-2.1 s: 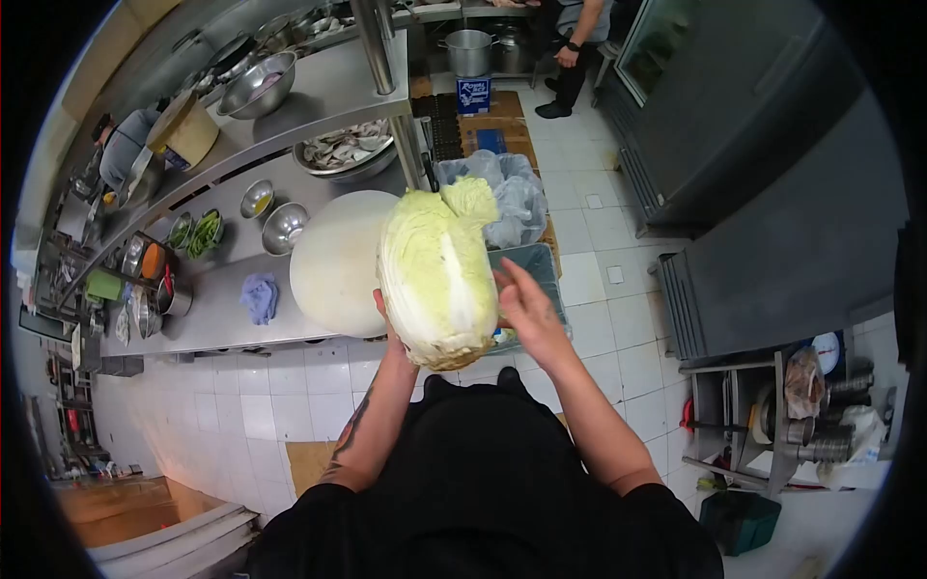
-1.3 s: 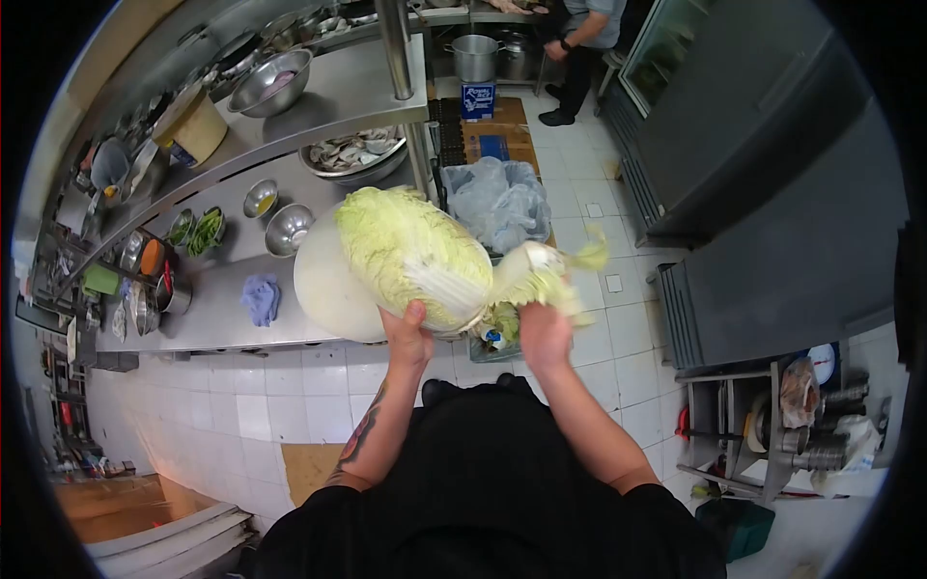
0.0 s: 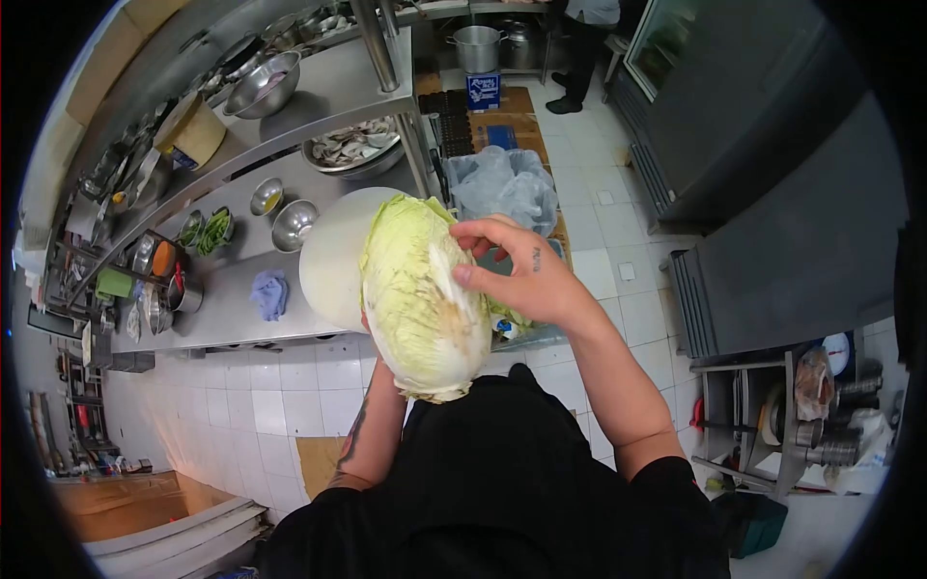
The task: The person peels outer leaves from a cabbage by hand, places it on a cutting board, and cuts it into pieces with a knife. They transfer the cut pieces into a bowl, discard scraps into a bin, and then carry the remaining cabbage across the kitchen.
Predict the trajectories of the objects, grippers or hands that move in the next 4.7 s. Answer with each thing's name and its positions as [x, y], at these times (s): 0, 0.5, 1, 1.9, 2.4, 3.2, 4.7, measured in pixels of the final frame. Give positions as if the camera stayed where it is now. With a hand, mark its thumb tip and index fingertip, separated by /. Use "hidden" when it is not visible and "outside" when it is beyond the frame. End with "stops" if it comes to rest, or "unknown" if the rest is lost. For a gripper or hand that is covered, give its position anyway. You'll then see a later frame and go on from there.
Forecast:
napa cabbage: [424, 297] [423, 304] [408, 282] [352, 258] [337, 255] [336, 254] [371, 257]
right hand: [457, 269]/[456, 232] [446, 284]/[455, 256] [430, 253]/[429, 251] [354, 252]/[374, 227] [350, 250]/[338, 227] [344, 256]/[348, 227] [407, 211]/[409, 223]

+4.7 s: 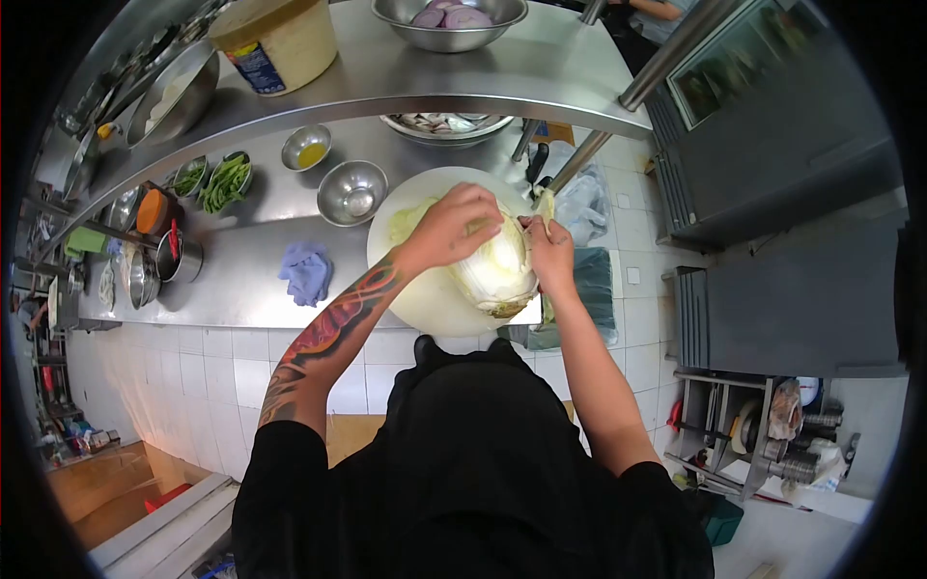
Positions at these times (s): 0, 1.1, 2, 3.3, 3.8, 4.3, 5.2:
torn cabbage leaf: [546, 210] [518, 202] [573, 228] hidden hidden hidden hidden
left hand: [495, 226]/[497, 217] [518, 189]/[520, 183] [513, 256]/[522, 234] [505, 256]/[523, 238] [504, 254]/[521, 235] [504, 253]/[520, 235] [495, 255]/[513, 237]
right hand: [530, 213]/[523, 225] [515, 205]/[521, 209] [589, 227]/[575, 222] [526, 265]/[531, 252] [526, 253]/[525, 240] [527, 259]/[527, 256] [538, 293]/[543, 285]

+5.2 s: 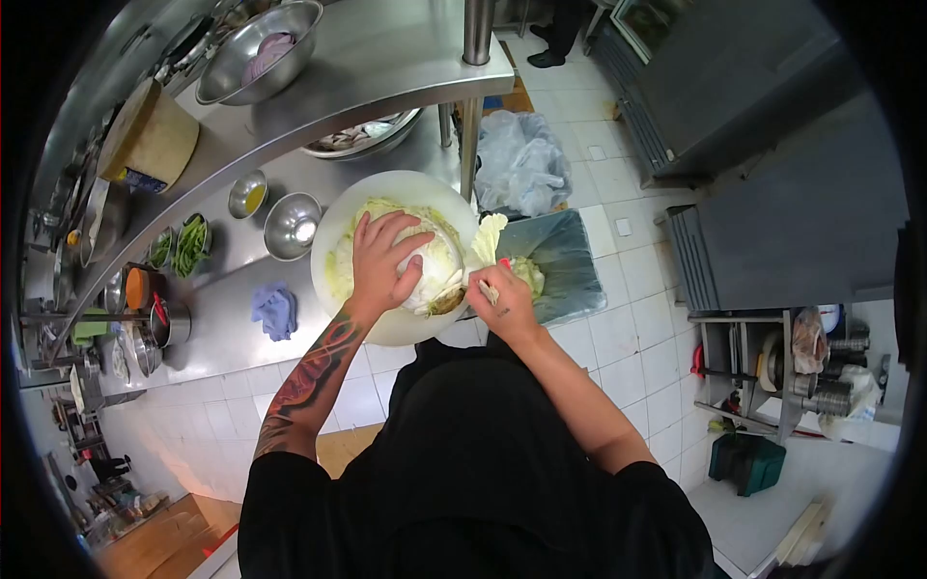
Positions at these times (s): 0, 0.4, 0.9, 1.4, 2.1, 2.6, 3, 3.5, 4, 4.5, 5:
napa cabbage: [416, 261] [397, 267] [388, 275] [391, 276] [389, 264] [408, 246] [387, 249] [372, 261] stops
outer cabbage leaf: hidden [427, 233] [439, 237] [526, 250] hidden hidden hidden hidden hidden hidden hidden
left hand: [414, 257]/[428, 235] [382, 288]/[388, 266] [398, 282]/[397, 260] [399, 263]/[395, 238] [365, 290]/[372, 278] [387, 271]/[375, 250] [376, 285]/[354, 267] [387, 315]/[369, 279] unknown
right hand: [471, 284]/[474, 276] [507, 254]/[521, 240] [446, 247]/[445, 260] [508, 274]/[506, 252] [420, 265]/[429, 236] [438, 240]/[453, 228] [433, 224]/[427, 222] [533, 266]/[534, 261] [525, 265]/[526, 258] [524, 249]/[524, 241] [496, 257]/[501, 250]

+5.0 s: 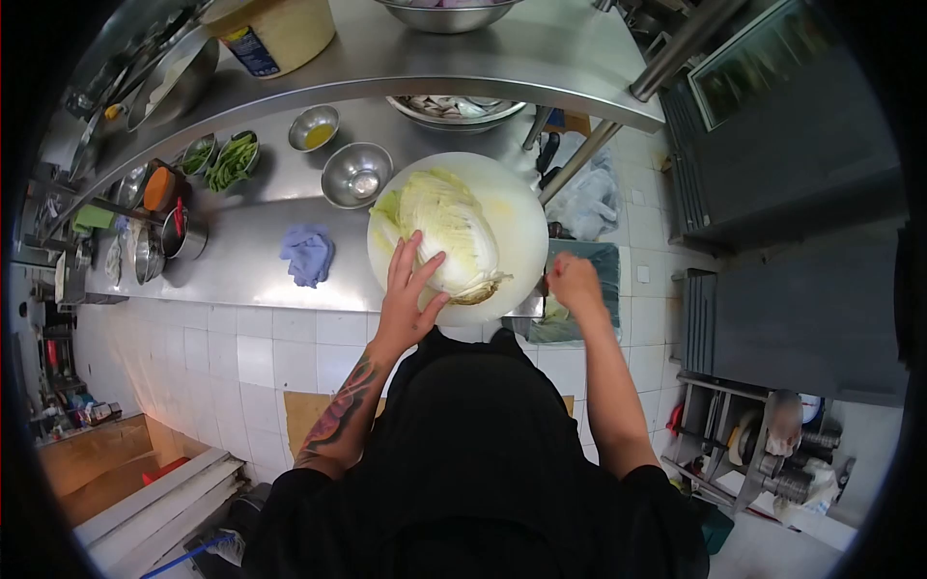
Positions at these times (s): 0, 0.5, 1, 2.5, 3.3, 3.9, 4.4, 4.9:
napa cabbage: [448, 234] [448, 234] [448, 234] [426, 226] [433, 227] [494, 213] stops
napa cabbage half: hidden hidden hidden hidden hidden [408, 257] [253, 250] [255, 246]
red-handled knife: [568, 265] [589, 249] [545, 255] [438, 218] [487, 317] [566, 305] [578, 298] [575, 295]
left hand: [445, 292]/[441, 251] [410, 283]/[387, 252] [434, 288]/[432, 251] [443, 279]/[448, 255] [440, 278]/[444, 257] [416, 268]/[374, 241] [248, 261]/[236, 240] [234, 241]/[226, 226]
right hand: [553, 268]/[558, 262] [646, 276]/[648, 265] [552, 309]/[561, 271] [460, 242]/[477, 245] [494, 335]/[510, 334] [574, 364]/[578, 354] [595, 357]/[596, 343] [578, 354]/[586, 330]

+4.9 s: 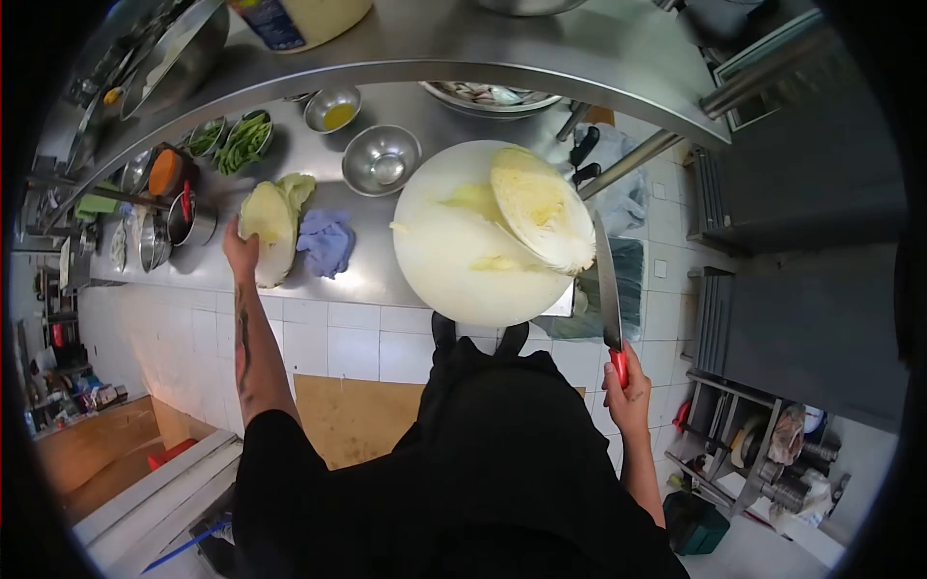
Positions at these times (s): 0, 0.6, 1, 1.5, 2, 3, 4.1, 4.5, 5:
napa cabbage: [543, 208] [554, 211] [526, 213] [530, 229] [535, 225] [533, 228] [558, 226] [552, 233] [446, 219]
red-handled knife: [610, 301] [639, 289] [614, 295] [602, 295] [560, 282] [521, 270] [622, 361] [623, 298] [615, 294]
cabbage root end: hidden hidden hidden hidden hidden [484, 249] [628, 304] hidden hidden
left hand: [245, 227]/[238, 211] [540, 205]/[523, 184] [503, 204]/[506, 179] [470, 210]/[460, 184] [488, 265]/[459, 220] [494, 266]/[466, 234] [544, 197]/[525, 157] [539, 243]/[520, 196] [433, 222]/[406, 193]
right hand: [609, 361]/[617, 337] [639, 340]/[650, 311] [612, 350]/[615, 327] [603, 352]/[608, 328] [575, 335]/[583, 305] [546, 311]/[561, 310] [619, 377]/[625, 359] [613, 344]/[620, 327] [610, 340]/[616, 322]

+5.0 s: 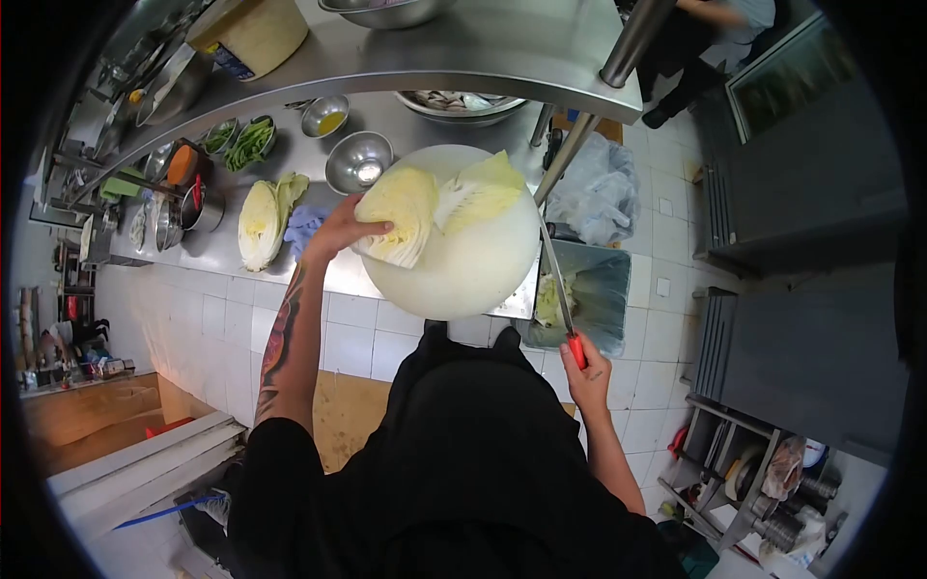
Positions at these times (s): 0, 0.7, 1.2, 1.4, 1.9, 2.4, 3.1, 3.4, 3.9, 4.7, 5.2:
napa cabbage: [395, 214] [395, 217] [395, 217] [394, 217] [386, 224] [436, 226] [401, 225] [403, 226] [409, 225] [406, 228] [423, 230]
red-handled knife: [561, 292] [582, 319] [484, 204] [482, 212] [482, 212] [482, 212] [482, 212] [486, 206] [434, 249] [499, 239] [503, 250]
loose cabbage leaf: [481, 191] [566, 267] hidden hidden hidden hidden hidden hidden hidden hidden hidden
left hand: [387, 217]/[372, 192] [552, 261]/[553, 236] [390, 185]/[352, 159] [388, 204]/[385, 194] [380, 218]/[400, 216] [418, 217]/[453, 212] [376, 255]/[385, 229] [383, 264]/[382, 217] [405, 261]/[388, 223] [411, 269]/[388, 224] [408, 238]/[445, 191]
right hand: [562, 343]/[572, 326] [579, 374]/[591, 349] [505, 263]/[513, 228] [462, 252]/[474, 217] [424, 227]/[427, 212] [432, 269]/[472, 215] [464, 254]/[436, 214] [500, 273]/[509, 238] [478, 314]/[481, 281] [520, 301]/[531, 269] [517, 303]/[526, 281]

